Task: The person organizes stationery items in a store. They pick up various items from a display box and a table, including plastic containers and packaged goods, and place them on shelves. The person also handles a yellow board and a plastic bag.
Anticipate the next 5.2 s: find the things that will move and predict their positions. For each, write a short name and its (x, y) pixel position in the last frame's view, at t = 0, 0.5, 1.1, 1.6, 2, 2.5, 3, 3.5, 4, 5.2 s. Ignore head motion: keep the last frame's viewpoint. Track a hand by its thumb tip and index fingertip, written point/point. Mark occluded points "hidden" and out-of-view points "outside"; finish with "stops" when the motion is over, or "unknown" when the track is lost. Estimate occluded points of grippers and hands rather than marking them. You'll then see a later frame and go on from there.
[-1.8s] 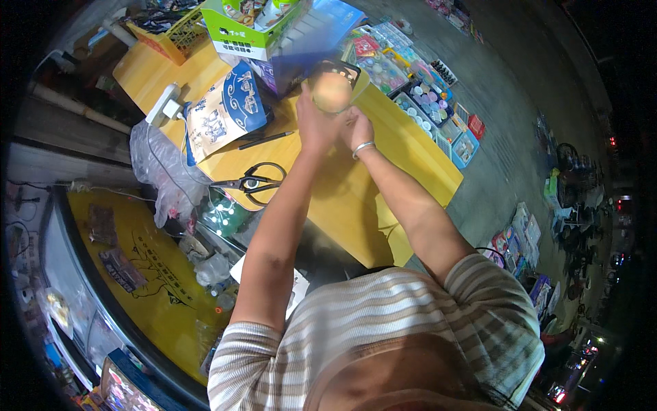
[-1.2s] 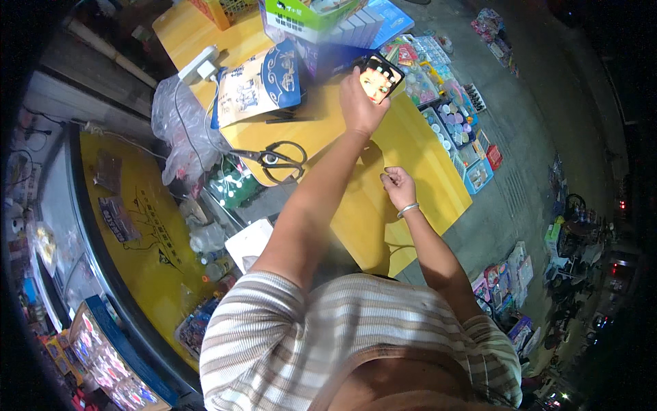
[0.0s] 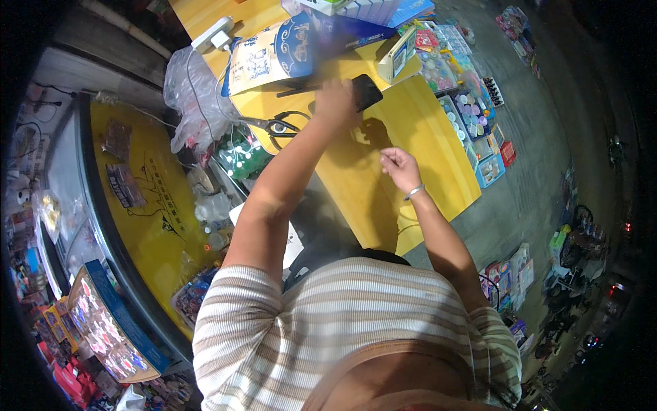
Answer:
black smartphone: (359, 95) (342, 93) stops
black pen: (298, 91) hidden hidden (338, 118) (346, 201) (293, 345) (265, 402) (228, 405) hidden hidden
clear plastic pen sleeve: hidden hidden hidden (304, 160) (307, 232) (272, 361) (279, 403) (230, 407) (193, 406) hidden
left hand: (356, 111)/(345, 89) (293, 99)/(293, 90) (290, 98)/(290, 90) (305, 127)/(313, 120) (288, 224)/(295, 204) (274, 360)/(267, 347) (262, 407)/(254, 401) outside/(222, 408) (195, 410)/(195, 405) (95, 325)/(96, 321)
right hand: (382, 160)/(381, 157) (353, 102)/(352, 98) (337, 109)/(336, 103) (356, 101)/(342, 103) (360, 202)/(350, 195) (309, 349)/(298, 341) (277, 402)/(282, 399) (238, 406)/(241, 401) (194, 406)/(188, 401) (164, 367)/(157, 363)

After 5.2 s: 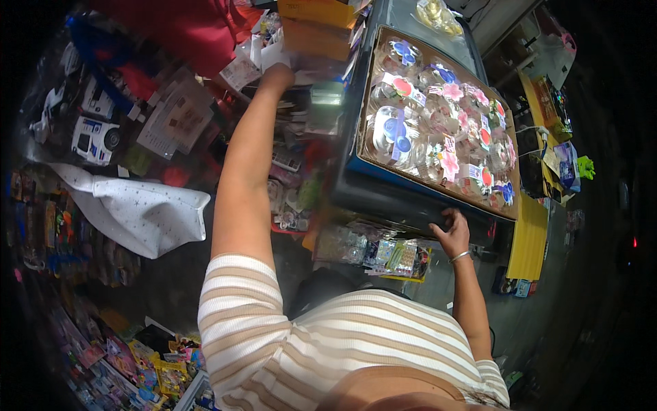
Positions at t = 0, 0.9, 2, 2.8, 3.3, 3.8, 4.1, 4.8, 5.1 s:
yellow folding table: (529, 238) (529, 238) (529, 238) (529, 238) (529, 238) (529, 238) (532, 243) (526, 250) (522, 258)
left hand: (287, 75)/(284, 77) (274, 75)/(266, 75) (518, 403)/(523, 405) (564, 341)/(566, 346) (582, 318)/(585, 322) (530, 270)/(526, 265) (497, 262)/(486, 257) (490, 265)/(480, 270) (484, 272)/(476, 276)
right hand: (434, 227)/(445, 215) (423, 225)/(435, 214) (459, 323)/(462, 312) (501, 322)/(501, 318) (516, 303)/(515, 302) (524, 293)/(524, 296) (528, 278)/(526, 282) (531, 271)/(525, 276) (529, 268)/(523, 273)

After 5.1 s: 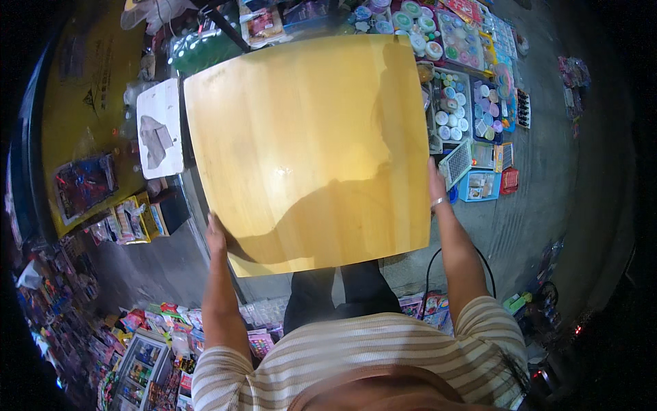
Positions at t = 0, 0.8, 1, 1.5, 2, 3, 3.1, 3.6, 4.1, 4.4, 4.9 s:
yellow folding table: (313, 152) (327, 167) (347, 165) (360, 166) (350, 154) (215, 293) (211, 301) (201, 307) (200, 293) (194, 280) (152, 223)
left hand: (212, 212)/(222, 216) (191, 203)/(199, 209) (227, 182)/(230, 189) (273, 161)/(273, 169) (332, 149)/(328, 156) (247, 306)/(240, 294) (245, 315)/(239, 305) (239, 313)/(236, 311) (242, 300)/(243, 299) (239, 292)/(239, 291) (187, 242)/(187, 241)
right hand: (429, 159)/(421, 170) (496, 168)/(490, 179) (506, 177)/(499, 186) (499, 185)/(489, 192) (469, 161)/(457, 169) (395, 157)/(403, 162) (404, 142)/(413, 147) (405, 64)/(409, 72) (228, 8)/(238, 15) (179, 65)/(190, 65) (205, 59)/(214, 59)

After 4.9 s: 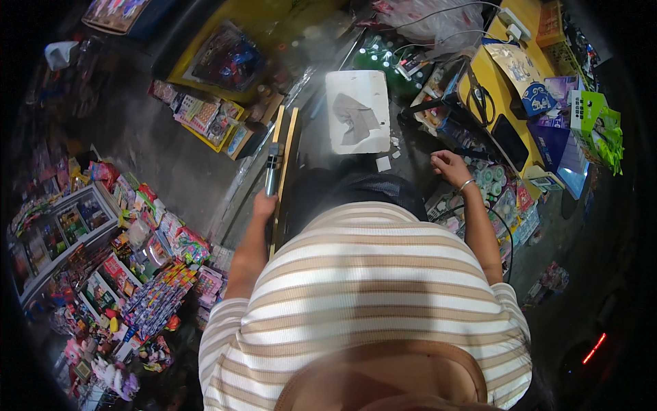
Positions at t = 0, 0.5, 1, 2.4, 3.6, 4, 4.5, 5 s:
yellow folding table: (280, 170) (295, 110) (310, 84) (299, 118) (280, 102) (280, 104) (277, 99) (269, 105)
white-topped stool: (358, 112) (358, 112) (358, 112) (355, 100) stops
left hand: (276, 196)/(272, 193) (291, 121)/(288, 116) (306, 88)/(303, 87) (287, 132)/(285, 132) (264, 114)/(260, 114) (257, 109)/(251, 107) (253, 110)/(245, 106) (256, 125)/(250, 112)
right hand: (433, 157)/(431, 156) (422, 166)/(421, 163) (404, 159)/(404, 157) (380, 129)/(381, 129) (366, 76)/(376, 78) (366, 75)/(377, 78) (327, 44)/(326, 35) (324, 42)/(323, 39)

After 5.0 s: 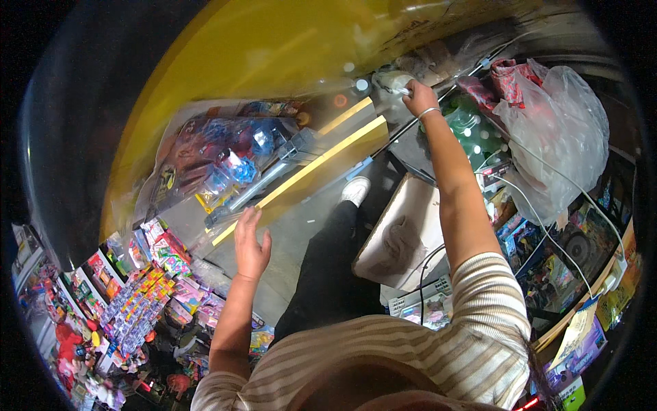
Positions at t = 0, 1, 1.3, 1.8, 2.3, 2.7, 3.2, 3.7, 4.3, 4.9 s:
clear plastic bag with a white container: (391, 88) (453, 276) (412, 300) (405, 292) (407, 269) (408, 258) (405, 257) (405, 280) (402, 268) (394, 285)
left hand: (264, 232)/(258, 211) (447, 265)/(452, 259) (399, 292)/(403, 288) (380, 296)/(380, 284) (382, 281)/(379, 273) (384, 272)/(382, 264) (386, 273)/(383, 265) (365, 311)/(362, 303) unknown
right hand: (405, 95)/(407, 87) (478, 288)/(487, 283) (433, 315)/(436, 308) (416, 320)/(418, 315) (405, 310)/(412, 297) (408, 311)/(411, 303) (404, 314)/(406, 305) (412, 303)/(417, 296) (412, 299)/(417, 288) (417, 308)/(421, 293)

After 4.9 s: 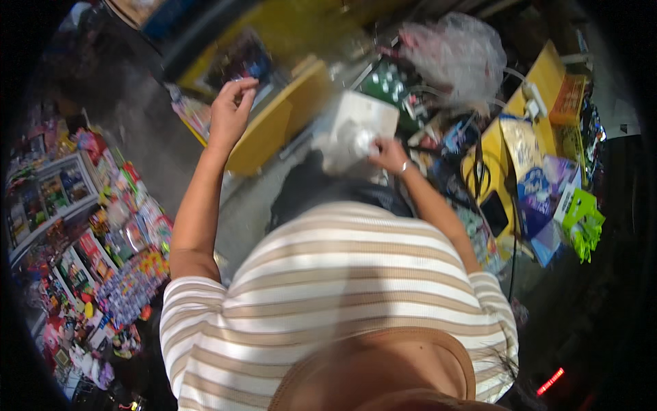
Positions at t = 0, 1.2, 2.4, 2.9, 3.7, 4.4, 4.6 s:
clear plastic bag with a white container: (349, 146) (171, 277) (284, 410) outside outside outside outside
left hand: (251, 95)/(252, 87) (180, 290)/(180, 268) (295, 374)/(289, 367) (319, 407)/(318, 404) outside (365, 406)/(365, 406) (373, 395)/(374, 394)
right hand: (371, 156)/(371, 150) (139, 277)/(136, 264) outside outside outside outside outside

